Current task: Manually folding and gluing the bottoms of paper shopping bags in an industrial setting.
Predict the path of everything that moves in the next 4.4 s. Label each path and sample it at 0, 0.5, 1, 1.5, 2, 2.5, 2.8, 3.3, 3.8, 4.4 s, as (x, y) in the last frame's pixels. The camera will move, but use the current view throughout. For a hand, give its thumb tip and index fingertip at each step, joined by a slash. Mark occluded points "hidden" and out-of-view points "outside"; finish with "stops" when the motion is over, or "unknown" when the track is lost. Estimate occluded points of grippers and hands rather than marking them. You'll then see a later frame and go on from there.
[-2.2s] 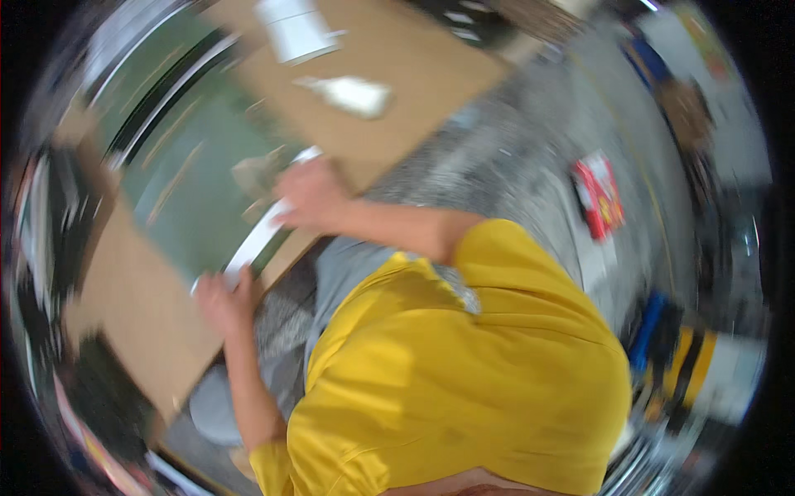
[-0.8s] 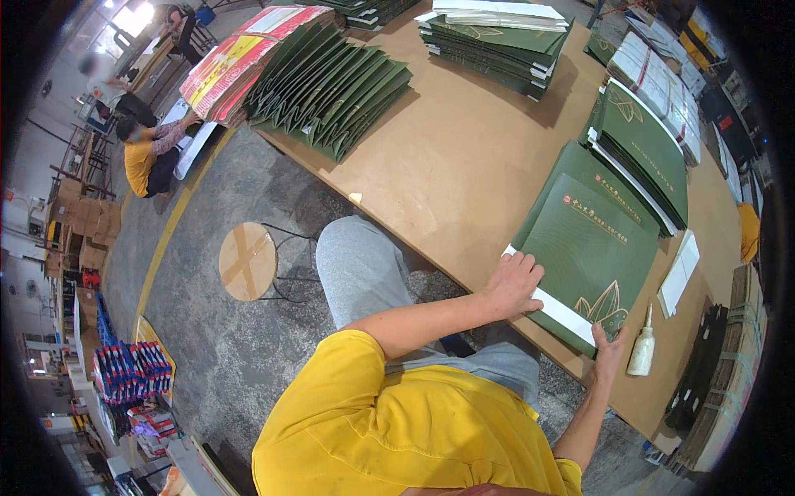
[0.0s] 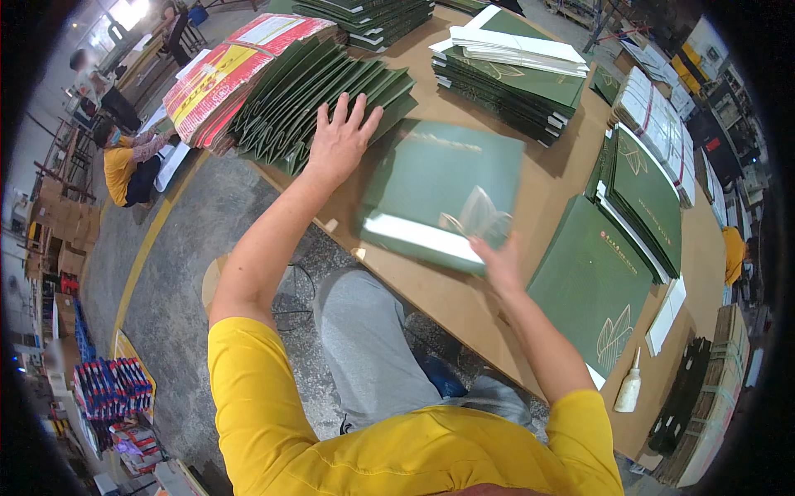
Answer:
green paper bag with folded bottom: (441, 196) (380, 158) (376, 152) stops
green paper bag with white edge: (590, 288) (590, 288) (609, 309) (607, 334) (570, 334) (589, 352) (554, 331) (541, 332) (531, 335) (501, 329)
left hand: (359, 133)/(377, 106) (358, 157)/(375, 124) (569, 213)/(573, 197) (552, 221)/(546, 209) (578, 228)/(568, 225) (580, 193)/(580, 203) (541, 193)/(541, 204) (524, 185)/(534, 190) (522, 200)/(508, 211) (487, 216)/(471, 194)
right hand: (472, 238)/(493, 227) (392, 214)/(406, 213) (590, 344)/(614, 334) (572, 354)/(602, 340) (588, 352)/(612, 336) (637, 355)/(660, 314) (596, 340)/(625, 304) (588, 334)/(619, 297) (581, 330)/(619, 293) (541, 321)/(576, 289)

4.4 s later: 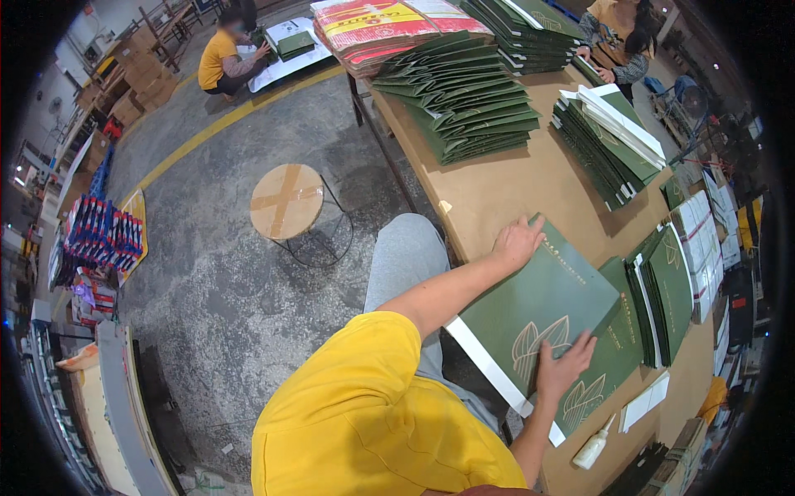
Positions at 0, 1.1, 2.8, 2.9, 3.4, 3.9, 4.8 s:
green paper bag with white edge: (537, 312) (546, 340) (544, 349) (542, 349) (544, 349) (562, 354) (562, 345)
left hand: (542, 238)/(536, 216) (563, 293)/(566, 264) (560, 269)/(550, 268) (560, 270)/(549, 267) (564, 280)/(573, 269) (568, 292)/(577, 273) (513, 325)/(526, 303)
right hand: (547, 347)/(587, 330) (577, 364)/(606, 359) (609, 346)/(603, 355) (613, 337)/(609, 348) (607, 339)/(618, 337) (584, 395)/(587, 396) (570, 396)/(588, 390)

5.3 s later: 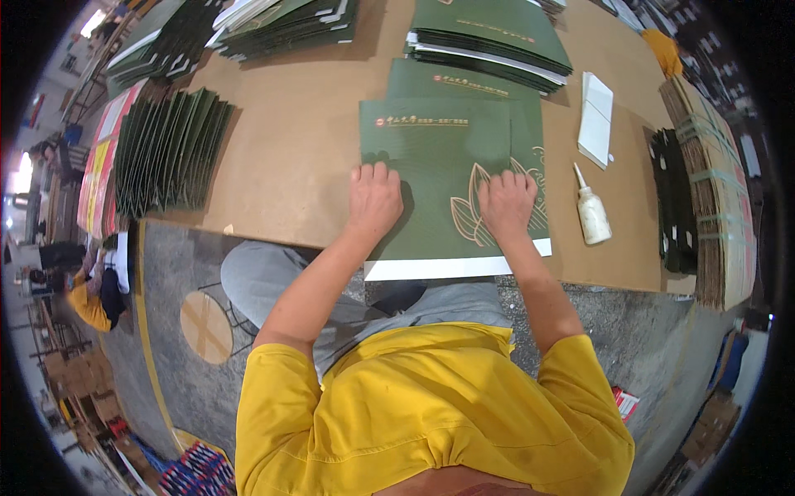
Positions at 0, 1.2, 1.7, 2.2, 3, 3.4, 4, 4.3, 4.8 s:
green paper bag with white edge: (436, 190) (445, 200) (443, 169) (446, 175) (442, 181) (444, 173) (445, 179) stops
left hand: (393, 201)/(389, 179) (433, 128)/(392, 101) (432, 232)/(403, 189) (423, 236)/(399, 187) (349, 227)/(369, 207) (356, 226)/(375, 207) stops
right hand: (490, 190)/(494, 177) (481, 209)/(501, 173) (481, 215)/(502, 179) (473, 239)/(489, 191) (525, 241)/(514, 219) (525, 232)/(514, 214) (517, 238)/(508, 223) (518, 247)/(510, 230) (515, 247)/(507, 227)

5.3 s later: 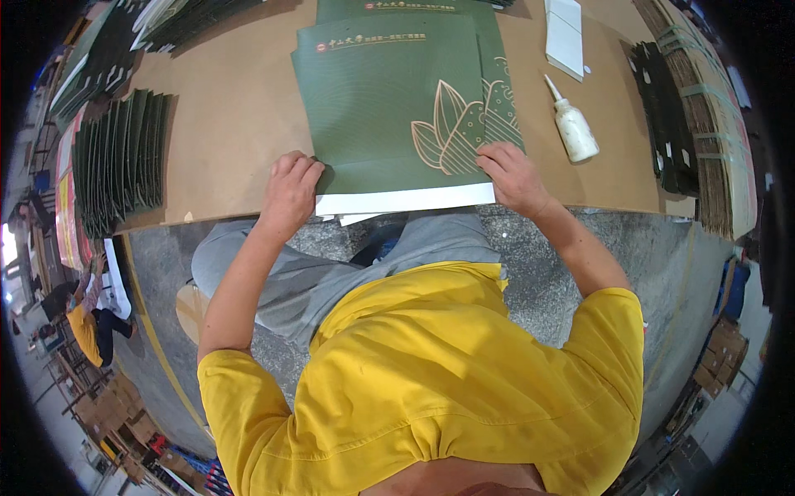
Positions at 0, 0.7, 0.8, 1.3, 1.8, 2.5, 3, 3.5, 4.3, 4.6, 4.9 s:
green paper bag with white edge: (395, 118) (399, 116) (398, 115) (398, 106) (402, 97) (402, 101) (406, 107) (396, 111) (400, 110) (402, 107) (393, 115)
left hand: (313, 181)/(321, 164) (316, 179)/(323, 164) (316, 180)/(323, 165) (311, 173)/(316, 163) (307, 169)/(309, 152) (315, 167)/(321, 151) (339, 148)/(329, 162) (332, 151)/(319, 163) (481, 166)/(479, 156) (486, 159)/(485, 147) (474, 163)/(483, 142)
right hand: (492, 173)/(480, 159) (502, 162)/(486, 154) (502, 161)/(487, 154) (500, 149)/(487, 142) (506, 144)/(494, 140) (344, 172)/(349, 172) (364, 192)/(362, 189) (480, 168)/(491, 161) (498, 163)/(498, 159) (503, 156)/(507, 157) (498, 148)/(500, 151)

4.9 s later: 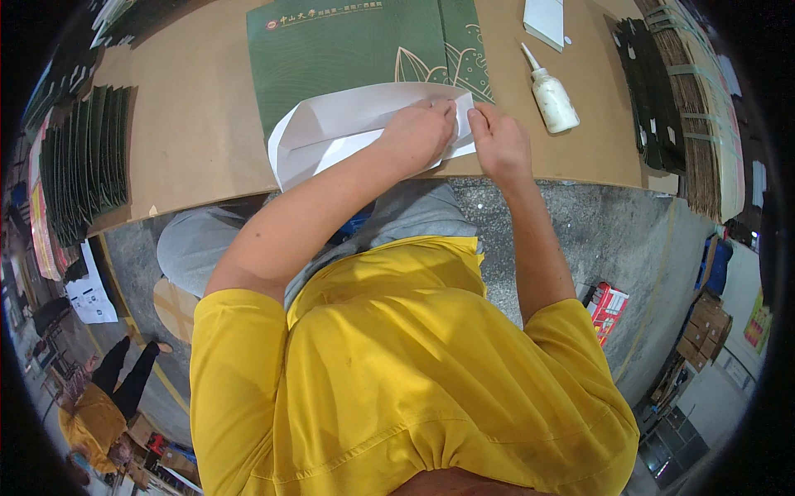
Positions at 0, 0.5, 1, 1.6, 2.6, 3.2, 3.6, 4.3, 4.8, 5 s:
green paper bag with white edge: (355, 87) (351, 85) (347, 85) (371, 80) (369, 75) (362, 93) (366, 92) (364, 84) stops
left hand: (443, 133)/(452, 111) (452, 128)/(445, 115) (330, 160)/(284, 120) (317, 131)/(305, 99) (332, 135)/(339, 118) (312, 203)/(314, 156) (307, 188)/(306, 167) (317, 164)/(310, 163) (334, 154)/(324, 143) (352, 167)/(348, 156)
right hand: (468, 116)/(471, 120) (480, 94)/(444, 78) (370, 134)/(415, 81) (411, 128)/(419, 85) (406, 130)/(397, 106) (442, 185)/(428, 144) (449, 176)/(441, 154) (438, 144)/(440, 131) (417, 144)/(423, 123) (396, 162)/(404, 144)

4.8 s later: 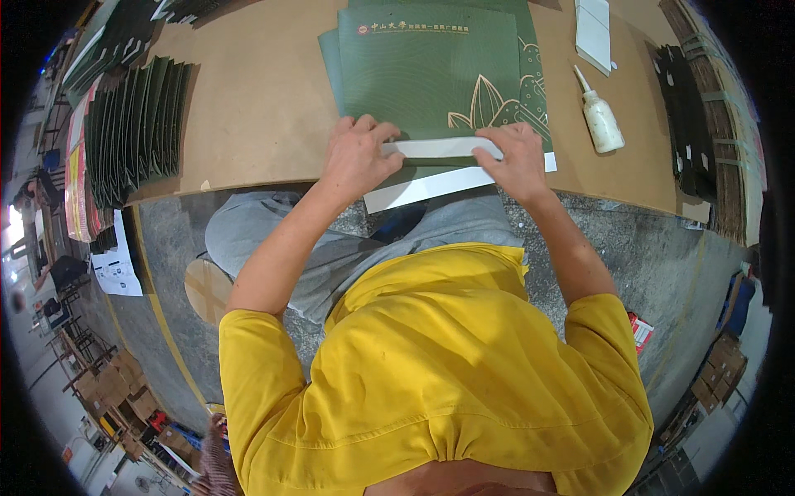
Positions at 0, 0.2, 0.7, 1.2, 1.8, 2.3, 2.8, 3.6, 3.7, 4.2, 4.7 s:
white glue bottle with nozzle: (601, 120) (601, 120) (601, 120) (601, 120) (604, 117) (483, 134) (410, 139) (575, 151) (585, 166) (558, 161) (580, 171)
left hand: (398, 153)/(388, 141) (413, 168)/(410, 157) (430, 138)/(432, 105) (409, 143)/(397, 97) (357, 136)/(361, 121) (359, 121)/(357, 116) (366, 120)/(365, 113) (356, 120)/(354, 114) stops
right hand: (477, 152)/(483, 133) (456, 167)/(464, 151) (437, 136)/(440, 115) (452, 137)/(470, 86) (594, 132)/(621, 117) (496, 148)/(519, 102) (431, 153)/(421, 119) (595, 159)/(600, 136) (603, 175)/(611, 154) (555, 173)/(583, 155) (580, 177)/(599, 161)

